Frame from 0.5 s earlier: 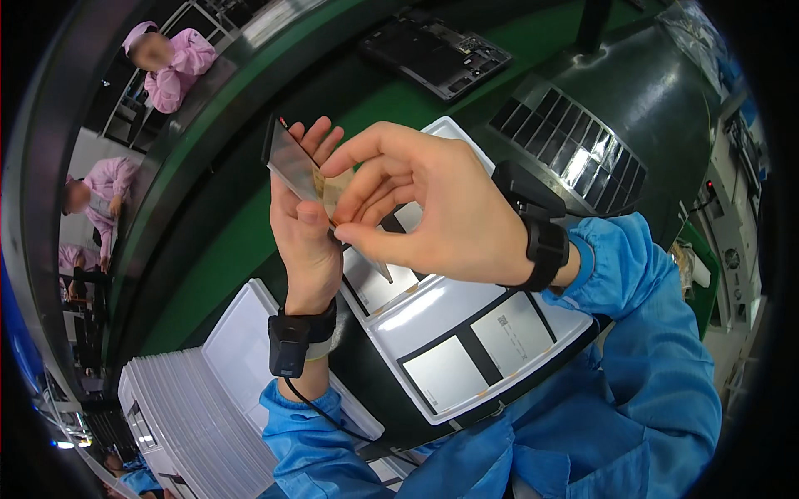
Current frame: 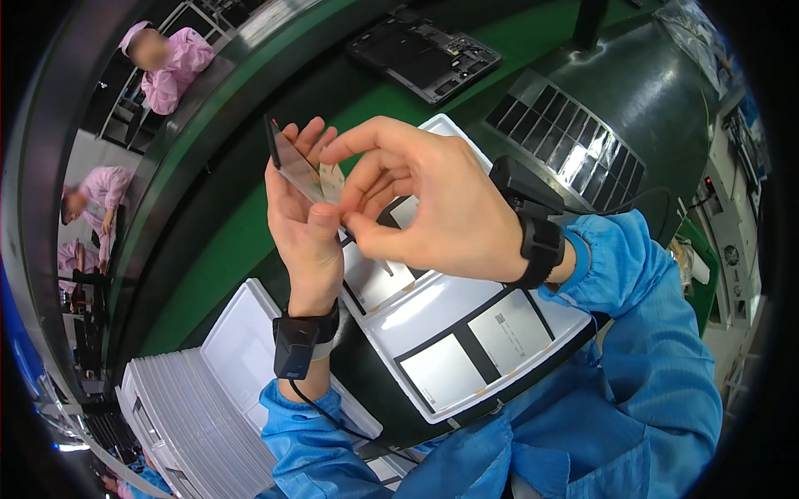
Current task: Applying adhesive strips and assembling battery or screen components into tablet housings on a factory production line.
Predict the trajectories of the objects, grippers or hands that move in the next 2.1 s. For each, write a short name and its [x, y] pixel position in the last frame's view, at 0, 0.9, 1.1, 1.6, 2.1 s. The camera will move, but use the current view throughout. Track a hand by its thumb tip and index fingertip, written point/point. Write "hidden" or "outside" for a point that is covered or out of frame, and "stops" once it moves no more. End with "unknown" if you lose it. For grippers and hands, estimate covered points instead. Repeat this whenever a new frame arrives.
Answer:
silver battery pack with black band: [307, 182] [266, 210] [267, 208] [265, 215] [320, 212]
tan adhesive backing strip: [332, 183] [322, 224] [322, 222] [560, 112] hidden
left hand: [329, 212]/[289, 126] [191, 208]/[223, 150] [195, 205]/[221, 151] [178, 204]/[247, 126] [234, 183]/[318, 116]
right hand: [363, 226]/[335, 165] [360, 255]/[325, 212] [360, 250]/[332, 209] [609, 132]/[603, 100] [701, 266]/[702, 255]

